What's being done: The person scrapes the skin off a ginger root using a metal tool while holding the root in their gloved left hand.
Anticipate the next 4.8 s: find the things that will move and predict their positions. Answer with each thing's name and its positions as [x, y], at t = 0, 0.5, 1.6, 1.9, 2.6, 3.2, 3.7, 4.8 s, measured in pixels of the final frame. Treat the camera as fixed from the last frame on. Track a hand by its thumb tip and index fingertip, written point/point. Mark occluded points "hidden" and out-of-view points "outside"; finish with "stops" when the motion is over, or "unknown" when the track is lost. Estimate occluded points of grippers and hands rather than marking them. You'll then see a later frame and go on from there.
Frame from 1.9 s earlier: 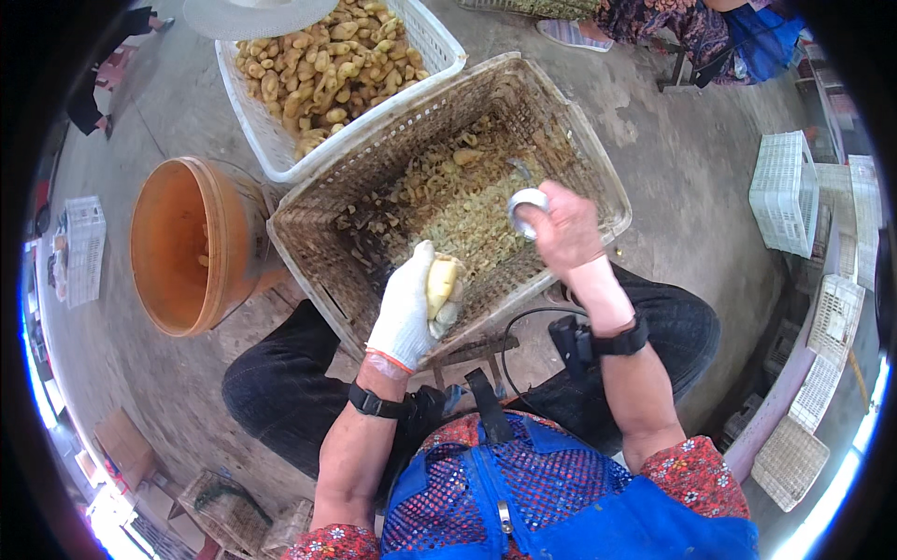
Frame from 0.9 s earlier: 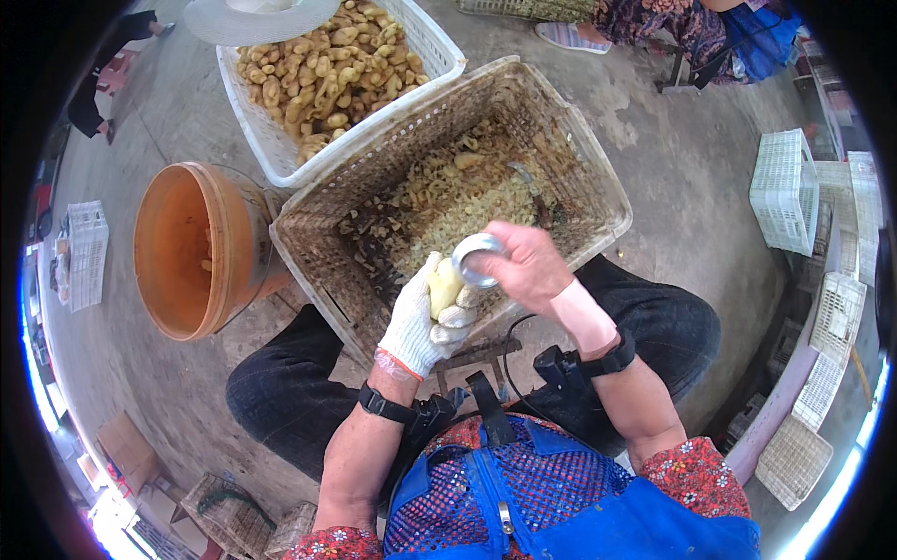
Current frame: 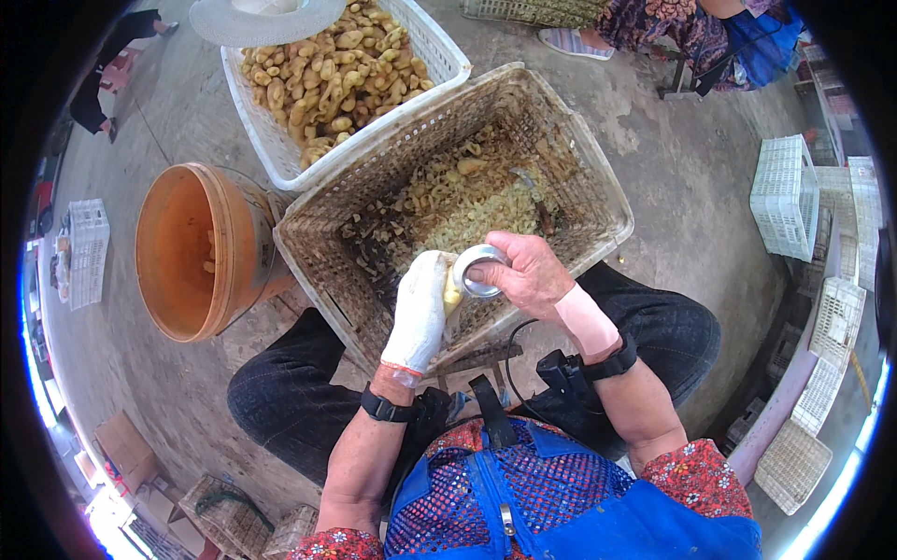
stubby ginger root: [451, 288] [461, 310] [453, 304] [448, 311] [388, 282] [400, 264] [442, 266] [431, 276]
round metal scraper: [481, 272] [471, 289] [496, 259] [490, 267] [417, 249] [417, 249] hidden hidden
curved knife with wooden handle: [537, 197] [537, 197] [537, 197] [537, 197] [537, 197] [513, 180] [447, 270] [442, 285]
left hand: [437, 261]/[456, 267] [451, 272]/[464, 274] [484, 319]/[461, 277] [469, 313]/[451, 281] [406, 279]/[394, 256] [421, 269]/[406, 258] [456, 280]/[447, 264] [443, 277]/[433, 264]
right hand: [469, 272]/[474, 273] [467, 289]/[483, 280] [494, 259]/[480, 253] [483, 276]/[471, 266] [528, 214]/[534, 215] [513, 205]/[517, 199] [473, 284]/[479, 278] [463, 300]/[473, 287]

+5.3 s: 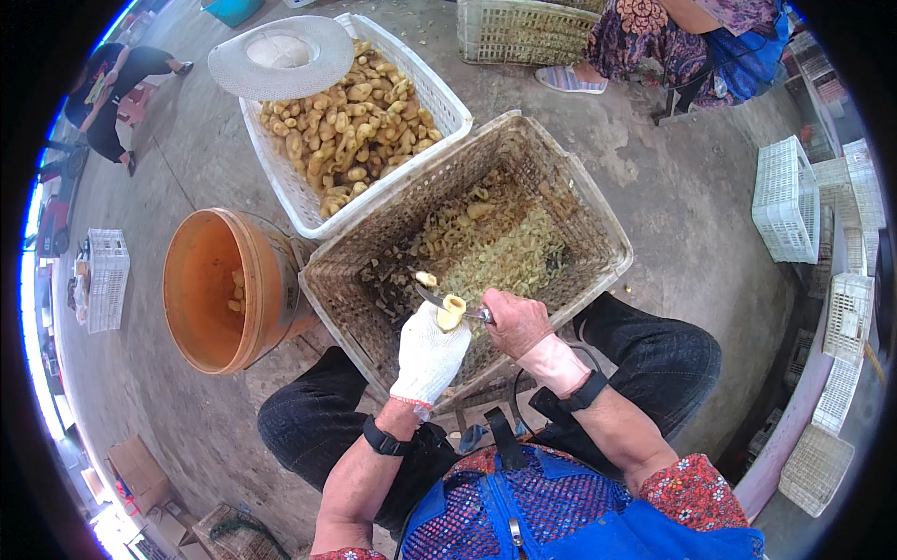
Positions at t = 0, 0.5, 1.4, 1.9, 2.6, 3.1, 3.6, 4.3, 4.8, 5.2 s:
stubby ginger root: [448, 315] [443, 318] [423, 321] [431, 325] [444, 332] [442, 337] [455, 312] [455, 303] [458, 307] [460, 308]
curved knife with wooden handle: [460, 311] [458, 313] [521, 269] [494, 318] [474, 323] [475, 328] [505, 307] [488, 308] [463, 304] [463, 304]
left hand: [461, 324]/[454, 316] [458, 327]/[449, 323] [407, 299]/[446, 307] [421, 290]/[437, 299] [439, 294]/[443, 301] [441, 299]/[444, 308] [443, 302]/[462, 307] [471, 319]/[465, 299] [472, 322]/[460, 302] [476, 322]/[468, 308]
right hand: [490, 312]/[493, 307] [484, 307]/[485, 304] [513, 270]/[507, 279] [498, 323]/[498, 321] [479, 332]/[493, 327] [471, 334]/[485, 332] [490, 303]/[501, 322] [495, 325]/[496, 313] stops

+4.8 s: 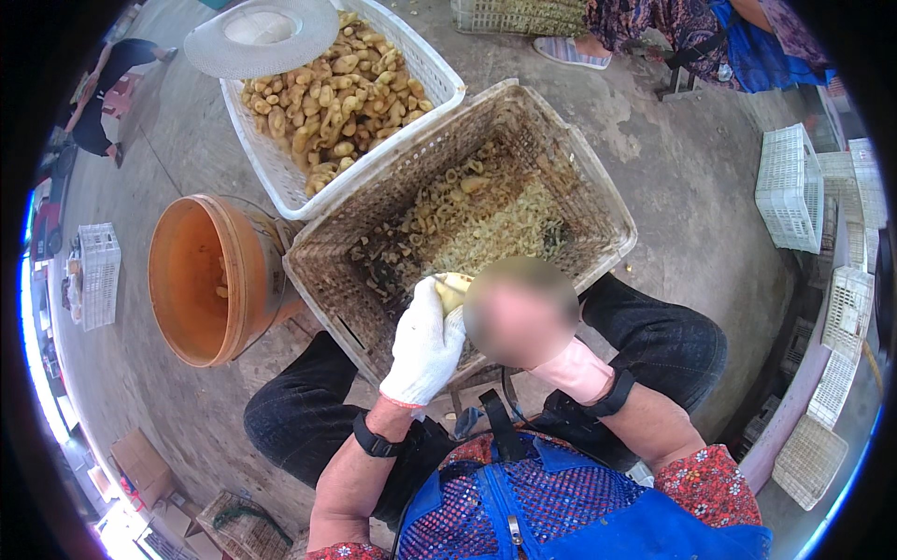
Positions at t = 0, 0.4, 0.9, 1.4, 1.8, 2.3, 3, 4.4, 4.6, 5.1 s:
stubby ginger root: [450, 291] [453, 292] [456, 292] [458, 291] [462, 301] [438, 285] [299, 279] hidden hidden hidden
curved knife with wooden handle: [455, 288] [457, 285] [458, 281] [488, 266] [508, 255] [505, 260] [479, 301] [530, 220] [527, 208] [522, 206]
left hand: [466, 308]/[452, 285] [470, 308]/[461, 292] [472, 302]/[478, 296] [476, 300]/[472, 290] [459, 316]/[472, 291] [405, 272]/[447, 266] [271, 288]/[302, 259] [308, 245]/[320, 243] [258, 205]/[276, 210] [323, 171]/[320, 163]
right hand: [492, 307]/[495, 304] [496, 305]/[497, 303] [486, 302]/[491, 298] [480, 299]/[487, 294] [496, 267]/[507, 262] [494, 266]/[497, 274] [481, 295]/[475, 272] [531, 232]/[534, 218] [533, 230]/[535, 219] [437, 299]/[431, 294]

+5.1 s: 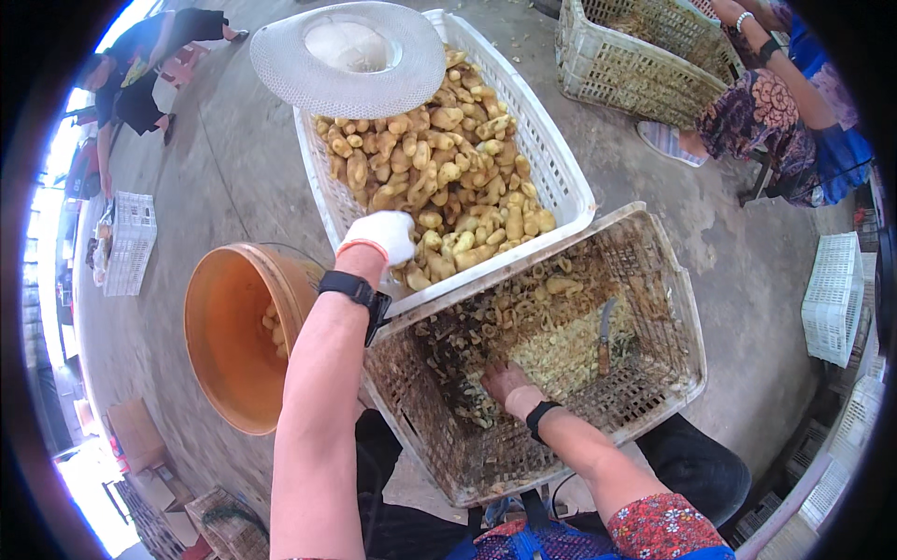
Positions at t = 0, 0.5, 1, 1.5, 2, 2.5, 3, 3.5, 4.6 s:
round metal scraper: [489, 390] [480, 392] [472, 394] [476, 360] [603, 355] [573, 445] [570, 441] [596, 432] [572, 444]
long branched ginger root: hidden hidden [473, 222] [444, 191] [507, 360] [542, 420] [534, 411] [541, 436] [535, 439]
left hand: [407, 245]/[403, 230] [445, 255]/[455, 236] [451, 241]/[464, 239] [438, 201]/[436, 197] [462, 338]/[512, 325] [525, 417]/[543, 396] [543, 431]/[532, 398] [526, 418]/[548, 407] [556, 459]/[560, 414]
right hand: [494, 387]/[489, 380] [495, 403]/[493, 402] [491, 397]/[478, 390] [486, 371]/[477, 355] [594, 361]/[587, 339] [588, 430]/[578, 424] [561, 437]/[564, 402] [582, 431]/[578, 399] [558, 443]/[557, 425]

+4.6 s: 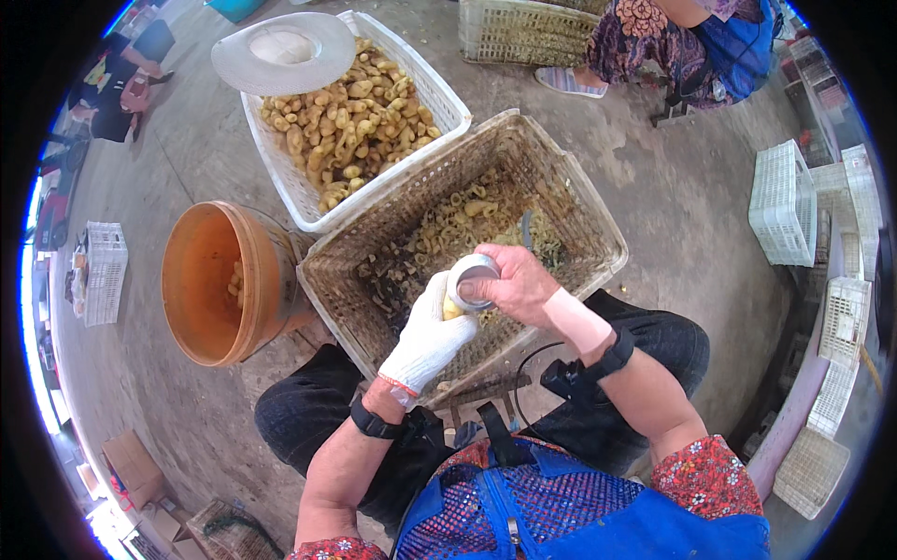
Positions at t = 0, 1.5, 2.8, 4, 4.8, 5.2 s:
round metal scraper: [472, 283] [467, 280] [479, 278] [503, 253] [479, 285] [478, 285]
left hand: [476, 322]/[470, 279] [420, 276]/[458, 275] [434, 277]/[456, 282] [436, 280]/[471, 298] [426, 269]/[462, 283] [435, 272]/[462, 292]
right hand: [462, 288]/[461, 276] [462, 272]/[464, 263] [470, 285]/[474, 278] [493, 249]/[489, 243] [475, 280]/[478, 273] [475, 277]/[477, 273]

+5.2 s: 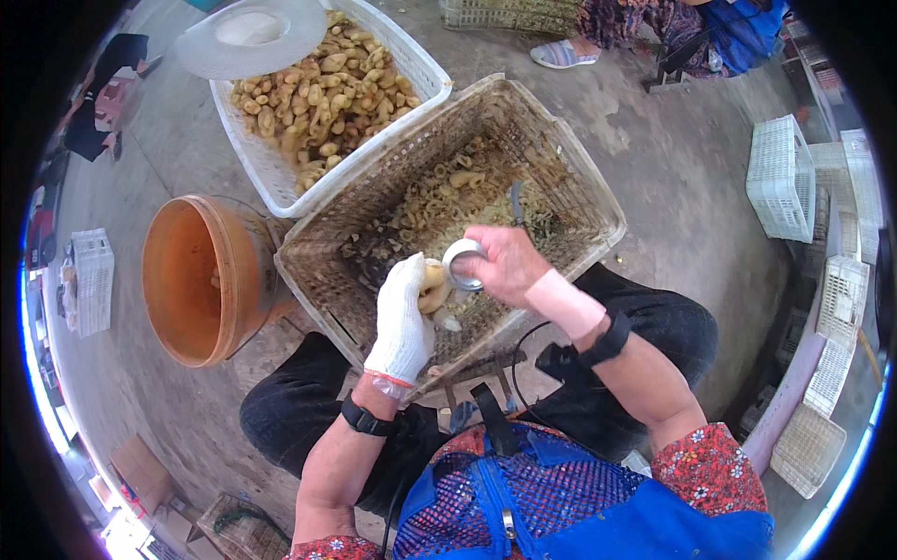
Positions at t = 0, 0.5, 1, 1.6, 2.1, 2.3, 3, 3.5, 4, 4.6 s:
round metal scraper: [465, 265] [474, 252] [473, 254] [451, 277] [472, 246] [478, 239] [513, 217] [515, 207] [507, 226] [505, 221]
long branched ginger root: [433, 286] [430, 286] [428, 286] [423, 292] [440, 289] [452, 285] [449, 281] [445, 276] [446, 309] [420, 276]
left hand: [417, 253]/[448, 273] [395, 249]/[434, 264] [397, 253]/[424, 267] [402, 252]/[421, 270] [420, 259]/[446, 272] [452, 267]/[462, 265] [455, 301]/[448, 280] [455, 299]/[463, 263] [452, 329]/[470, 301] [401, 261]/[443, 267]
right hand: [462, 257]/[464, 251] [462, 254]/[464, 249] [461, 256]/[466, 251] [444, 274]/[451, 267] [459, 236]/[457, 234] [467, 226]/[465, 220] [496, 218]/[503, 215] [502, 205]/[506, 204] [490, 224]/[491, 221] [496, 218]/[504, 210]

